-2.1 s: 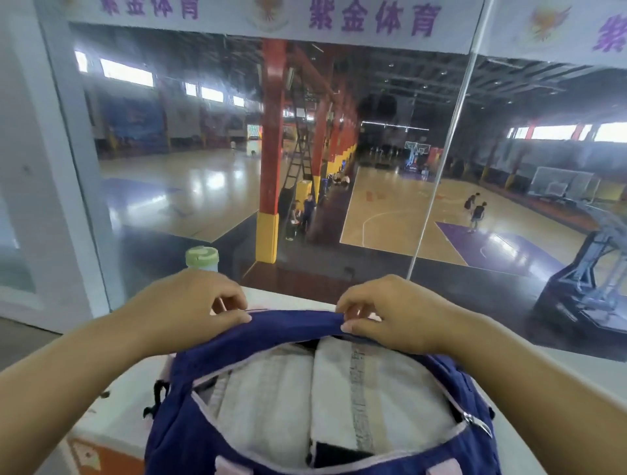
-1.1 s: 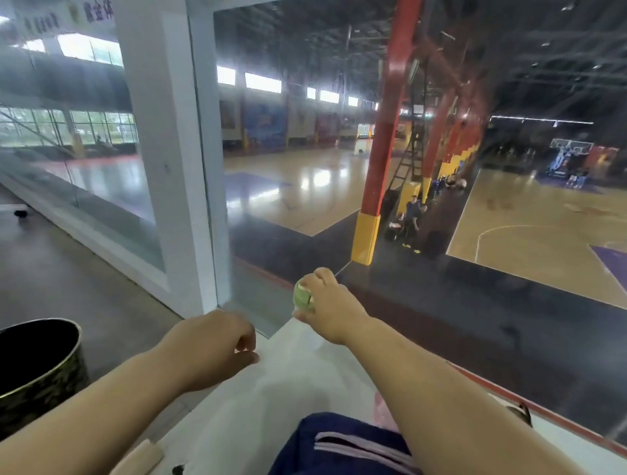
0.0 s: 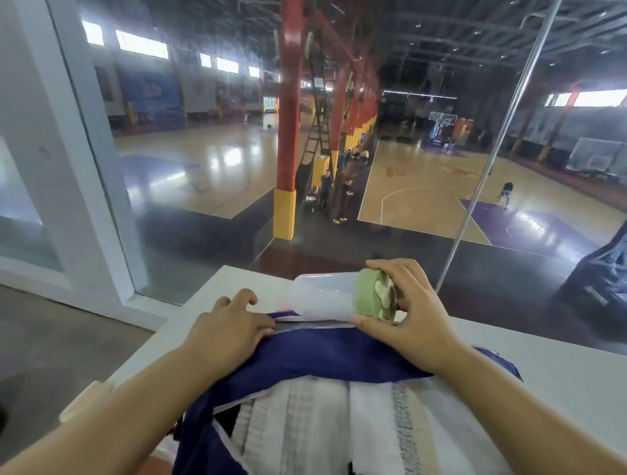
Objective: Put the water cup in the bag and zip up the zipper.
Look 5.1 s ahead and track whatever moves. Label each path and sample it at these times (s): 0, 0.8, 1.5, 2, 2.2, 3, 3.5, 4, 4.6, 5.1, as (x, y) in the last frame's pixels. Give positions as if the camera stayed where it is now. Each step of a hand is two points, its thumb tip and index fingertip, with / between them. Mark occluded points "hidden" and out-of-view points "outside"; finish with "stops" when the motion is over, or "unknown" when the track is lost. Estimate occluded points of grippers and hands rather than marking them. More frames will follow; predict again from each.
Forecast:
translucent water cup with green lid: (341, 296) (295, 313) (287, 326) (296, 311) (279, 324) (284, 318) stops
navy duffel bag with pink straps: (338, 402) (325, 390) (311, 391) (311, 389) (315, 385) (355, 436) (320, 432) (336, 439) (343, 435) (350, 438)
left hand: (273, 323)/(279, 327) (251, 329)/(268, 313) (249, 323)/(255, 314) (249, 326)/(254, 316) (250, 328)/(253, 313) (359, 353)/(356, 337) (458, 402)/(472, 356) (443, 341)/(451, 345) (453, 380)/(458, 360) (462, 365)/(462, 364)
right hand: (350, 320)/(362, 264) (304, 328)/(284, 290) (294, 345)/(275, 307) (286, 334)/(300, 303) (286, 336)/(263, 314) (404, 344)/(392, 331) (519, 442)/(519, 421) (496, 403)/(495, 379) (505, 378)/(501, 384) (508, 402)/(503, 400)

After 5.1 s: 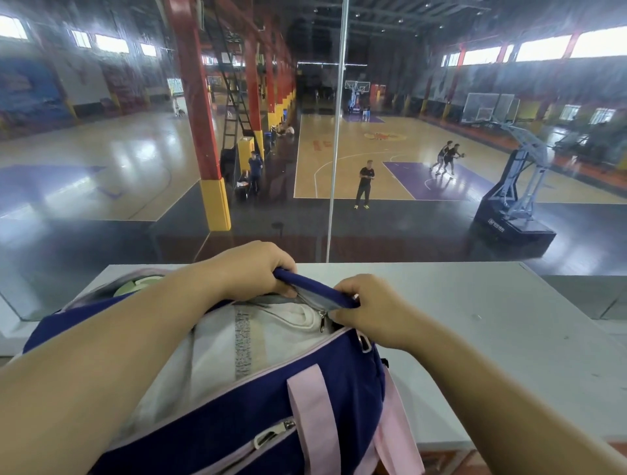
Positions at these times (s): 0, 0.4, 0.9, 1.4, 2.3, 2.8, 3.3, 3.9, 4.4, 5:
navy duffel bag with pink straps: (216, 382) (209, 381) (206, 379) (215, 392) (199, 412) (202, 411) (199, 405) (197, 402) (198, 400) (203, 412)
left hand: (296, 293)/(294, 292) (334, 310)/(311, 301) (309, 297)/(306, 310) (223, 290)/(221, 305) (101, 324)/(103, 335) (68, 351)/(53, 372) (251, 343)/(244, 327) (353, 364)/(352, 341) (371, 346)/(366, 357) (250, 351)/(251, 352)
right hand: (331, 312)/(329, 312) (333, 300)/(342, 307) (329, 304)/(324, 305) (341, 295)/(335, 290) (223, 302)/(209, 298) (243, 295)/(232, 294) (339, 335)/(353, 303) (371, 355)/(373, 365) (387, 355)/(370, 337) (375, 349)/(365, 337)

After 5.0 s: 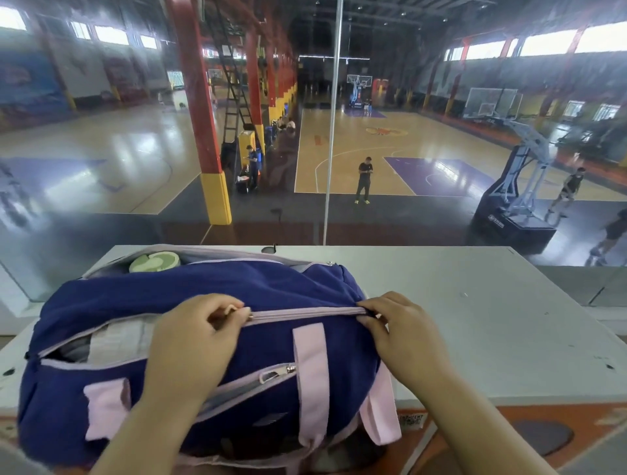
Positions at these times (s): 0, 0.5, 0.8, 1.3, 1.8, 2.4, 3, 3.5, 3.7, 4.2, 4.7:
navy duffel bag with pink straps: (206, 357) (207, 363) (223, 365) (293, 356) (286, 345) (287, 314) (295, 311) (295, 318) (291, 325) (290, 328) (288, 343)
left hand: (248, 307)/(248, 308) (167, 324)/(165, 324) (58, 346)/(62, 347) (139, 319)/(145, 321) (255, 260)/(248, 265) (407, 250)/(384, 252) (394, 248)/(386, 248) (370, 245)/(375, 246) (314, 241)/(318, 241) (272, 241)/(271, 242) (213, 241)/(215, 245)
right hand: (362, 310)/(353, 301) (261, 329)/(267, 326) (291, 315)/(288, 318) (363, 307)/(363, 313) (367, 287)/(367, 287) (399, 269)/(414, 254) (393, 264)/(390, 255) (402, 260)/(399, 260) (406, 261)/(408, 265) (326, 253)/(325, 254) (336, 251)/(336, 255)

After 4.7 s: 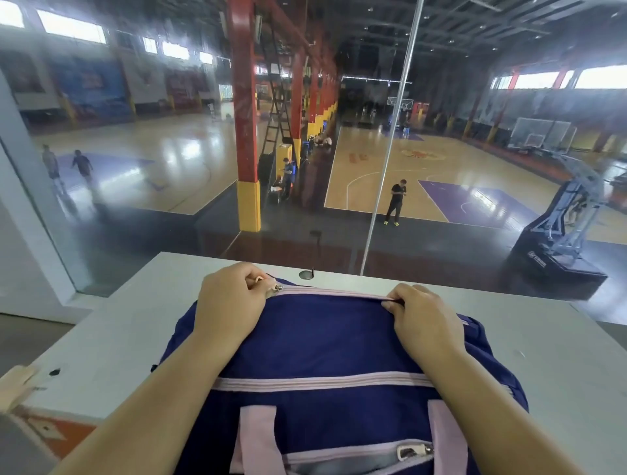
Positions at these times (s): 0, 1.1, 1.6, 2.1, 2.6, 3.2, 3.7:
navy duffel bag with pink straps: (333, 392) (359, 405) (346, 352) (341, 346) (340, 348) (340, 348) (350, 351)
left hand: (266, 271)/(267, 275) (301, 380)/(286, 311) (297, 291)/(287, 263) (386, 334)/(376, 321) (411, 341)/(398, 336) (417, 333)/(409, 334) (311, 327)/(302, 333)
right hand: (390, 295)/(388, 298) (410, 377)/(413, 343) (383, 307)/(393, 300) (427, 345)/(420, 328) (434, 363)/(420, 324) (423, 355)/(416, 336) (441, 352)/(424, 338)

